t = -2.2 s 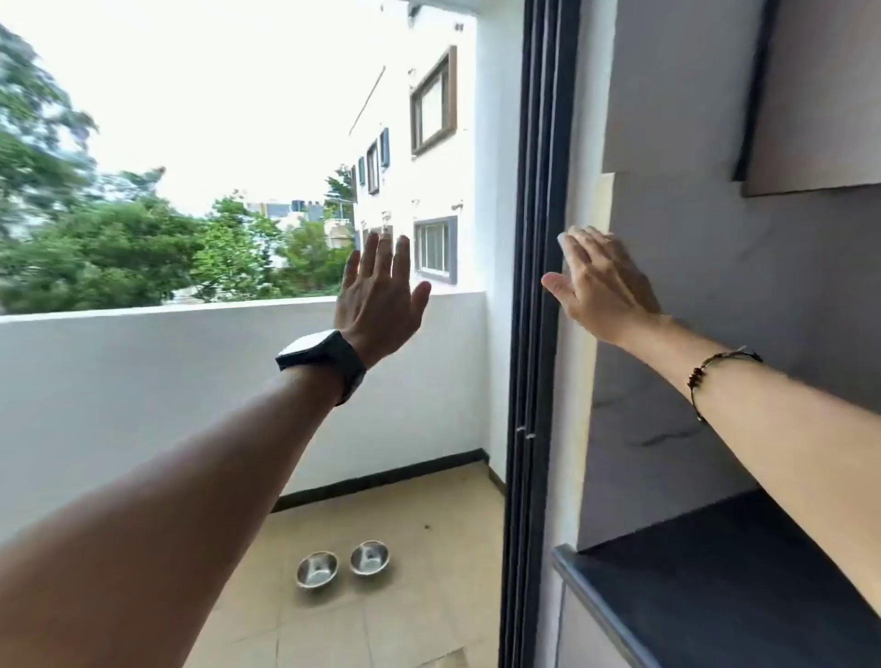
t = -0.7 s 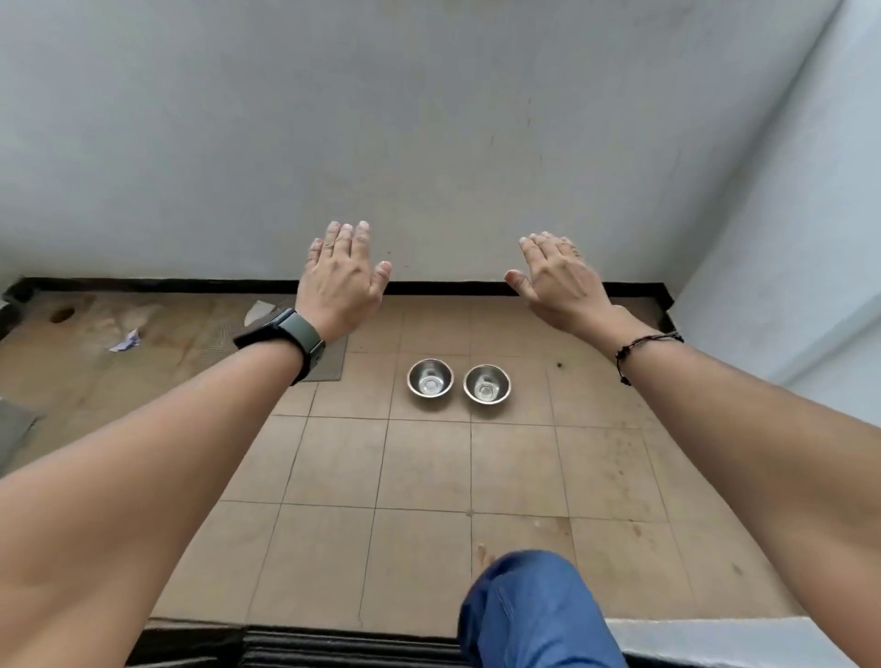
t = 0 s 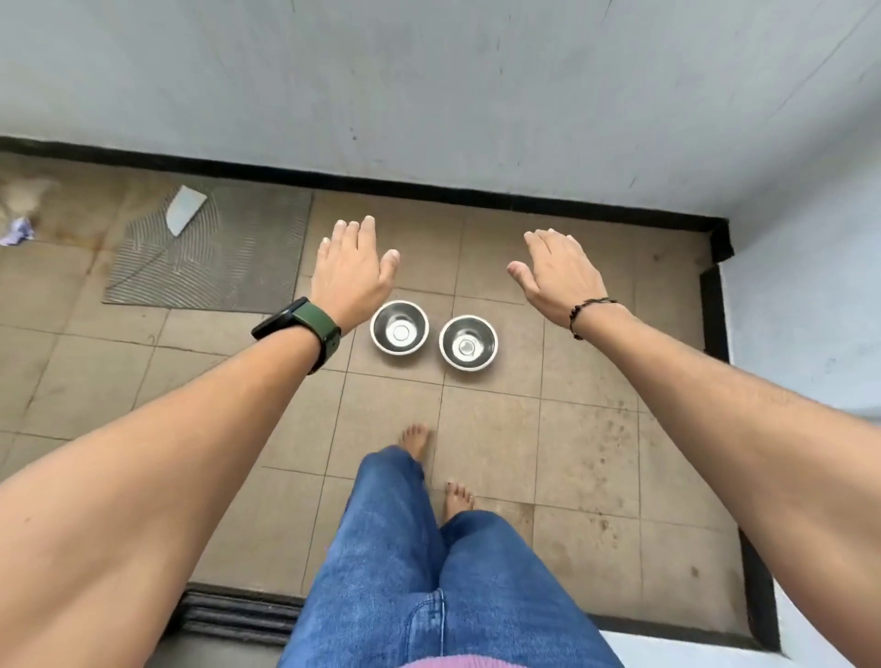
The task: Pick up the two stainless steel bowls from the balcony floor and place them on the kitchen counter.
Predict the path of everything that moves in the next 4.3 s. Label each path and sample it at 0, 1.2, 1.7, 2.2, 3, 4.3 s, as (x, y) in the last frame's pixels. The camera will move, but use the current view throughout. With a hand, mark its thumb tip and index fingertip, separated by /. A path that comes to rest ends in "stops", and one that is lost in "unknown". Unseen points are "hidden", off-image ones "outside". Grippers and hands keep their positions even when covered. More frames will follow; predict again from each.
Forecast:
stainless steel bowl: (399, 328) (399, 328) (406, 311) (413, 290) (572, 215) hidden
stainless steel bowl: (468, 343) (468, 343) (466, 341) (486, 324) (669, 343) hidden
left hand: (389, 251)/(362, 218) (394, 385)/(391, 382) unknown
right hand: (515, 264)/(533, 238) (486, 337)/(498, 325) (490, 355)/(493, 351) (511, 348)/(510, 338) (651, 413)/(668, 403) unknown

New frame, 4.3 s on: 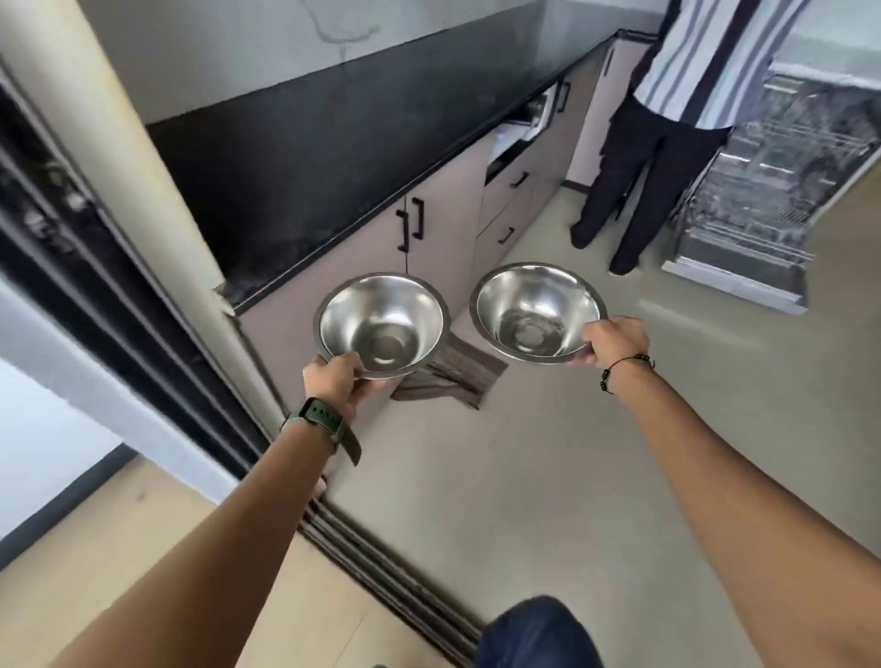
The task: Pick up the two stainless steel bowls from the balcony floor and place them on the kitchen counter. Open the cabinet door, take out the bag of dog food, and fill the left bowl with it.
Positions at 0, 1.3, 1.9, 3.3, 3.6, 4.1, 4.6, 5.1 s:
stainless steel bowl: (381, 325) (316, 96) (270, 82) (255, 75) (255, 75) (255, 75) hidden hidden
stainless steel bowl: (537, 313) (440, 17) (368, 3) outside outside outside hidden hidden
left hand: (360, 367)/(355, 356) (322, 123)/(304, 120) (283, 106)/(268, 103) (248, 65)/(234, 94) outside outside outside outside
right hand: (588, 341)/(584, 335) (447, 80)/(442, 73) (365, 63)/(356, 62) (337, 44)/(340, 37) outside outside outside outside

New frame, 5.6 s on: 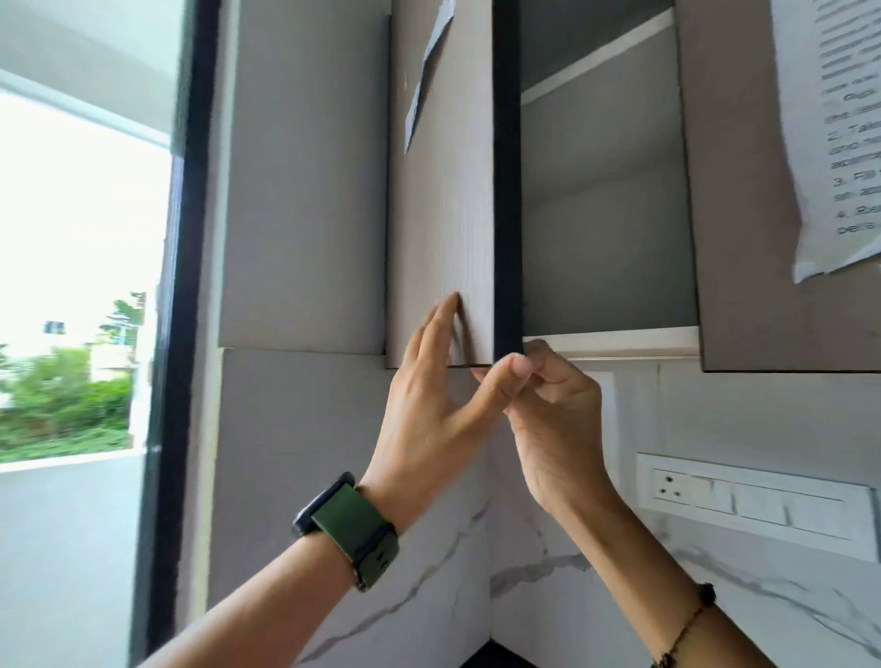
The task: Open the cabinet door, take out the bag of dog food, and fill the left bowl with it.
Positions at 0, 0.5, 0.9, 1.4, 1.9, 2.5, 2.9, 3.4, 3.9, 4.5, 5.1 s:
cabinet door with WS 19 label: (447, 179) (311, 174) (270, 176) (262, 189) (260, 212) (284, 229) stops
cabinet door with instruction sheet: (785, 186) (785, 186) (785, 186) (785, 186) (785, 186) (785, 186) (785, 186) (785, 186) (868, 178) outside hidden
left hand: (529, 357)/(456, 278) (207, 335)/(248, 334) (50, 337)/(84, 328) (16, 354)/(40, 330) (25, 359)/(32, 336) (95, 392)/(85, 375) (321, 383)/(319, 369) (560, 386)/(563, 369) (836, 402)/(823, 377) outside unknown
right hand: (489, 357)/(492, 375) (272, 370)/(270, 341) (226, 373)/(213, 360) (198, 372)/(182, 360) (197, 376)/(177, 368) (217, 377)/(190, 350) (382, 356)/(365, 336) (636, 335)/(630, 334) (704, 337)/(733, 337) (734, 258)/(795, 253) unknown

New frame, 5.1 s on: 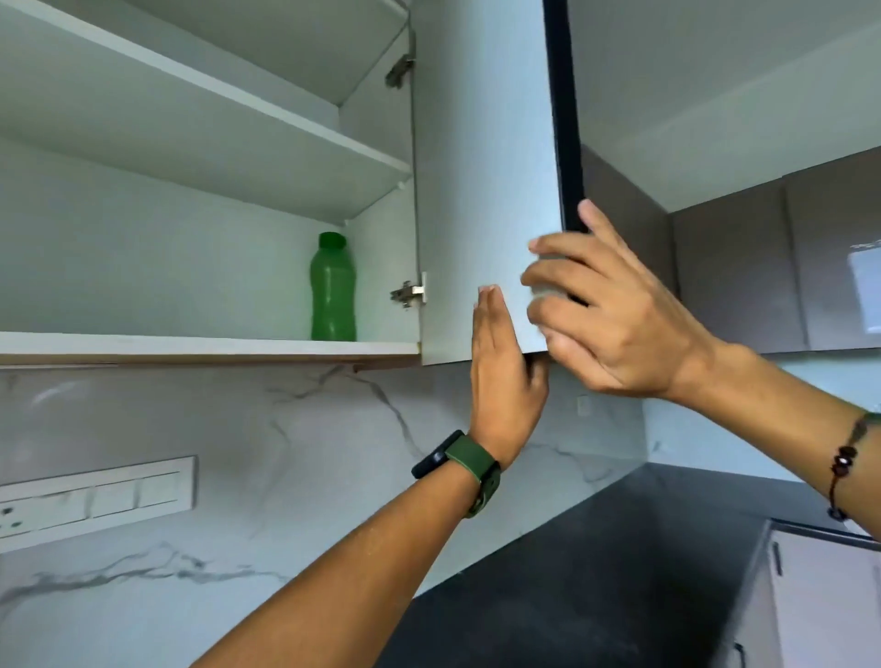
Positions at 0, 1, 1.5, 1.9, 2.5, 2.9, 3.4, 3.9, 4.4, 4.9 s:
cabinet door with instruction sheet: (493, 176) (544, 216) (556, 233) (556, 233) hidden hidden hidden hidden hidden hidden
left hand: (530, 345)/(499, 284) (585, 368)/(605, 300) (463, 367)/(459, 341) (257, 352)/(246, 342) outside outside outside outside outside outside
right hand: (540, 305)/(545, 304) (718, 347)/(663, 314) (498, 345)/(500, 333) (336, 334)/(341, 333) (19, 287)/(14, 280) outside outside outside outside outside

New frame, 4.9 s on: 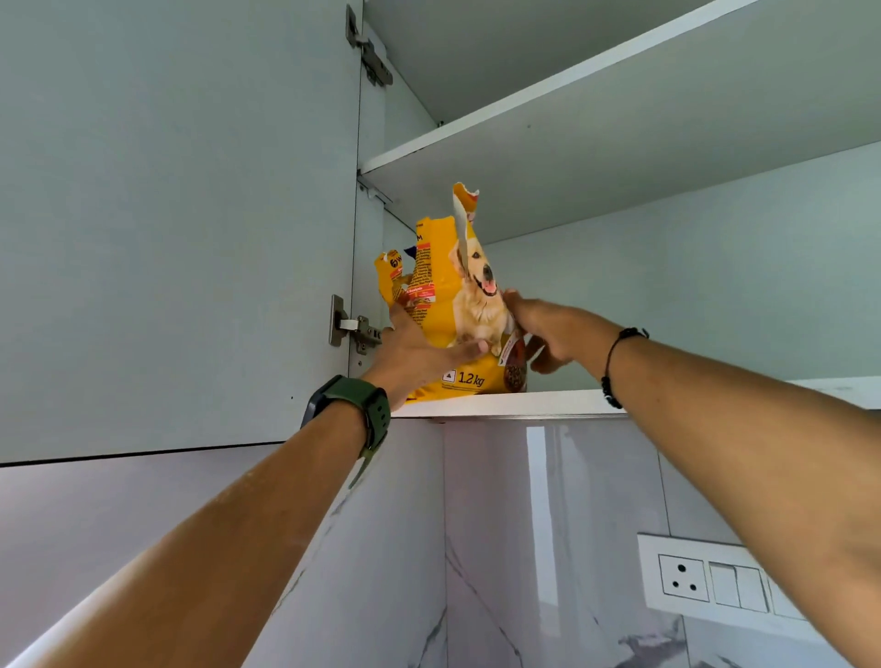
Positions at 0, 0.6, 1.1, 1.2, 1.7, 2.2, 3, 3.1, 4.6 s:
yellow dog food bag: (453, 306) (460, 298) (480, 291) (496, 328) outside hidden outside hidden outside
left hand: (502, 336)/(415, 292) (477, 334)/(415, 324) (531, 355)/(396, 305) (572, 414)/(408, 336) outside unknown
right hand: (504, 289)/(504, 336) (521, 276)/(488, 330) (568, 270)/(495, 305) (586, 302)/(503, 339) outside outside outside outside unknown

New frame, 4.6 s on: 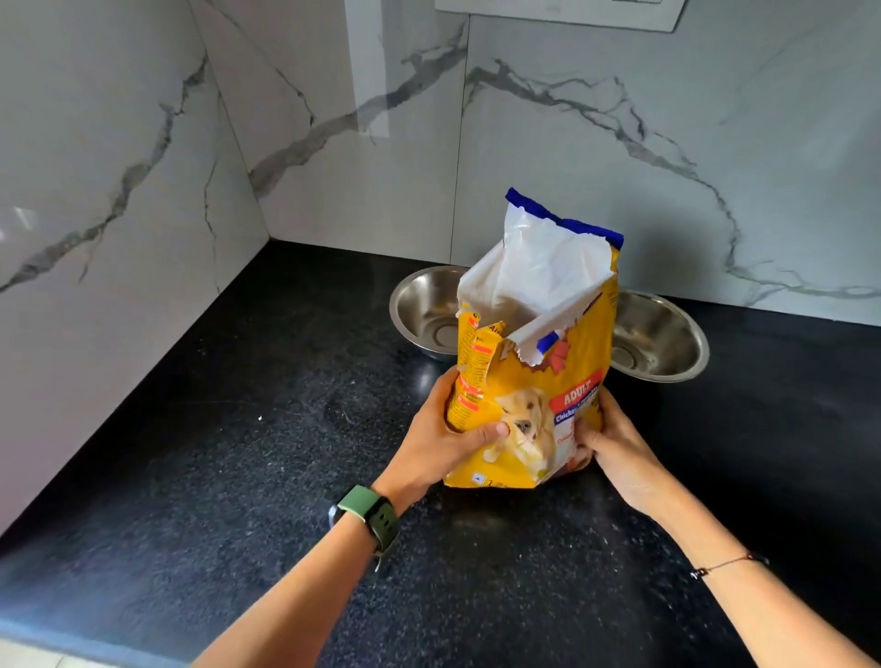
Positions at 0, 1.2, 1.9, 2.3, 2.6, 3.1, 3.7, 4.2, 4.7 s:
yellow dog food bag: (533, 358) (543, 323) (545, 307) (551, 318) (551, 321) (553, 314) (550, 318) (544, 313) (545, 312)
left hand: (510, 433)/(476, 370) (542, 317)/(509, 308) (547, 318)/(516, 304) (562, 312)/(525, 308) (566, 313)/(528, 308) (571, 310)/(531, 302) (565, 311)/(530, 309) (558, 311)/(518, 305) (557, 303)/(531, 303)
right hand: (562, 431)/(561, 380) (591, 294)/(575, 296) (611, 290)/(591, 296) (616, 292)/(593, 298) (615, 291)/(601, 296) (620, 290)/(604, 292) (621, 286)/(605, 288) (617, 288)/(600, 290) (614, 283)/(600, 288)

